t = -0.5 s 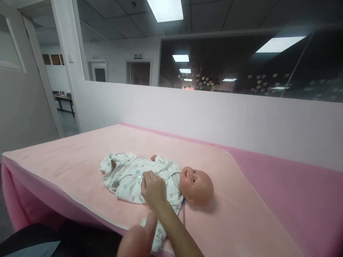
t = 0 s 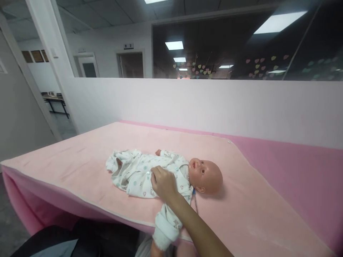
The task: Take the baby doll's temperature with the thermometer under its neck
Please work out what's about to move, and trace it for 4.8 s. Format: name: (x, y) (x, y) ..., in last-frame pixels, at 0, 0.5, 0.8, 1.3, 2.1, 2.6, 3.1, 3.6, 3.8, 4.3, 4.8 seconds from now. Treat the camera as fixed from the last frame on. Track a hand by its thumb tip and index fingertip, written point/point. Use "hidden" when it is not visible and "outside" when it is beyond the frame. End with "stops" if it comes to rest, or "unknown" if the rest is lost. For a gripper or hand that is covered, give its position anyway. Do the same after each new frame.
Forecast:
clear thermometer with blue end: (196, 201) (196, 201) (201, 210) (198, 171) (202, 195) (204, 209) stops
white patterned baby onesie: (148, 178) (149, 180) (149, 180) (147, 180) (150, 184) (153, 184) (155, 186) stops
right hand: (155, 175)/(152, 175) (200, 208)/(198, 206) (211, 220)/(208, 229) (225, 152)/(241, 173) (192, 180)/(191, 187) (176, 172)/(170, 163) (173, 175)/(166, 163) (174, 174)/(167, 162) (176, 175)/(169, 162) (176, 173)/(169, 162) (175, 171)/(167, 163)

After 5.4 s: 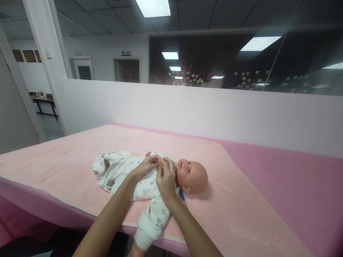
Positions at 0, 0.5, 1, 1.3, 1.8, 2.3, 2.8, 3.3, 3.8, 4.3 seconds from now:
left hand: (162, 164)/(162, 163) (164, 165)/(164, 164) (145, 170)/(147, 171) (147, 171)/(147, 171) (149, 170)/(148, 171) (150, 169)/(149, 171) (149, 169)/(149, 171) (149, 170)/(149, 171) (134, 173)/(136, 171) (134, 169)/(134, 172)
right hand: (162, 167)/(157, 159) (165, 168)/(159, 161) (164, 168)/(158, 165) (154, 172)/(151, 169) (149, 172)/(148, 172) (150, 172)/(148, 171) (149, 172)/(149, 169) (150, 171)/(150, 173) stops

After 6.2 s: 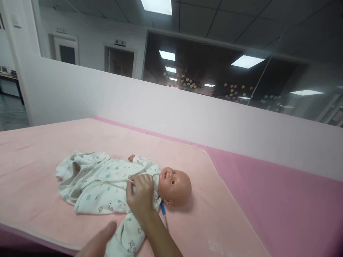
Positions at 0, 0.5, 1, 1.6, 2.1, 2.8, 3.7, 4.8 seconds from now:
clear thermometer with blue end: (165, 217) (165, 217) (165, 217) (166, 223) (157, 177) (148, 167) hidden hidden
white patterned baby onesie: (113, 187) (105, 187) (86, 201) (86, 201) (94, 201) (105, 194) (110, 185) (110, 185)
right hand: (130, 182)/(129, 184) (132, 180)/(129, 182) (134, 188)/(130, 184) (181, 237)/(175, 238) (164, 175)/(161, 182) (149, 164)/(151, 158) (180, 168)/(175, 171) (185, 168)/(178, 170)

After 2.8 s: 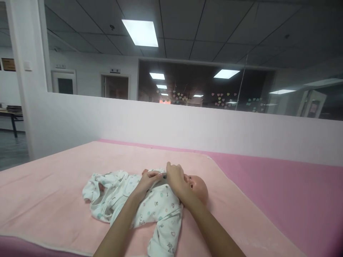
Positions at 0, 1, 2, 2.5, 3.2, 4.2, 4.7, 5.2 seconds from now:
right hand: (167, 173)/(167, 168) (194, 172)/(190, 176) (197, 172)/(191, 175) (199, 169)/(193, 172) (198, 171)/(192, 172) (201, 169)/(194, 169) (200, 169)/(193, 172) (198, 172)/(192, 174)

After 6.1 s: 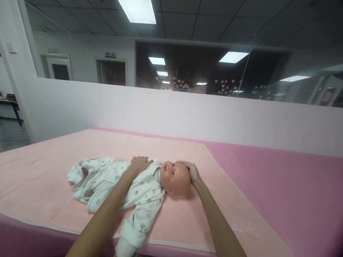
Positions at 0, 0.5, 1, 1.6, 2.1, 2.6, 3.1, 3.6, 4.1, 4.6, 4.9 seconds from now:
white patterned baby onesie: (117, 181) (117, 181) (117, 181) (117, 181) (117, 181) (117, 181) (117, 181) (117, 181) (117, 181) (117, 181) (126, 185)
left hand: (153, 160)/(148, 164) (153, 161)/(148, 163) (152, 161)/(149, 163) (153, 160)/(148, 163) (152, 161)/(148, 163) (152, 161)/(148, 163) (152, 161)/(148, 163) (153, 160)/(148, 163) (153, 160)/(148, 163) (151, 155)/(152, 154) (151, 175)/(157, 167)
right hand: (182, 163)/(179, 162) (185, 161)/(180, 160) (190, 158)/(185, 157) (191, 158)/(185, 157) (190, 159)/(185, 158) (183, 162)/(178, 162) (181, 163)/(176, 163) (184, 162)/(180, 161) (191, 159)/(185, 158) (183, 163)/(178, 163) (182, 163)/(177, 164)

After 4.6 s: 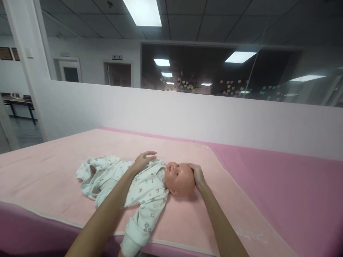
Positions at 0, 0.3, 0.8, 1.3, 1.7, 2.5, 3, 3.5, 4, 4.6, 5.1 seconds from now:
clear thermometer with blue end: hidden hidden hidden hidden (159, 161) (161, 157) (160, 157) (181, 209) (171, 195) (174, 203) (174, 203)
white patterned baby onesie: (123, 180) (131, 184) (131, 187) (130, 186) (125, 183) stops
left hand: (156, 156)/(156, 154) (156, 176)/(161, 168) (151, 157)/(152, 155) (153, 158)/(155, 158) (156, 167)/(159, 165) (144, 156)/(142, 155) (141, 160)/(140, 154) (152, 170)/(156, 167) (153, 175)/(158, 171) (154, 175)/(157, 174) (153, 175)/(156, 174)
right hand: (187, 165)/(182, 164) (186, 165)/(181, 165) (177, 162)/(172, 161) (162, 161)/(160, 165) (174, 156)/(171, 157) (180, 155)/(177, 153) (178, 155)/(177, 150) (194, 235)/(185, 222) (172, 203)/(166, 198) (158, 177)/(153, 168) (158, 176)/(152, 172)

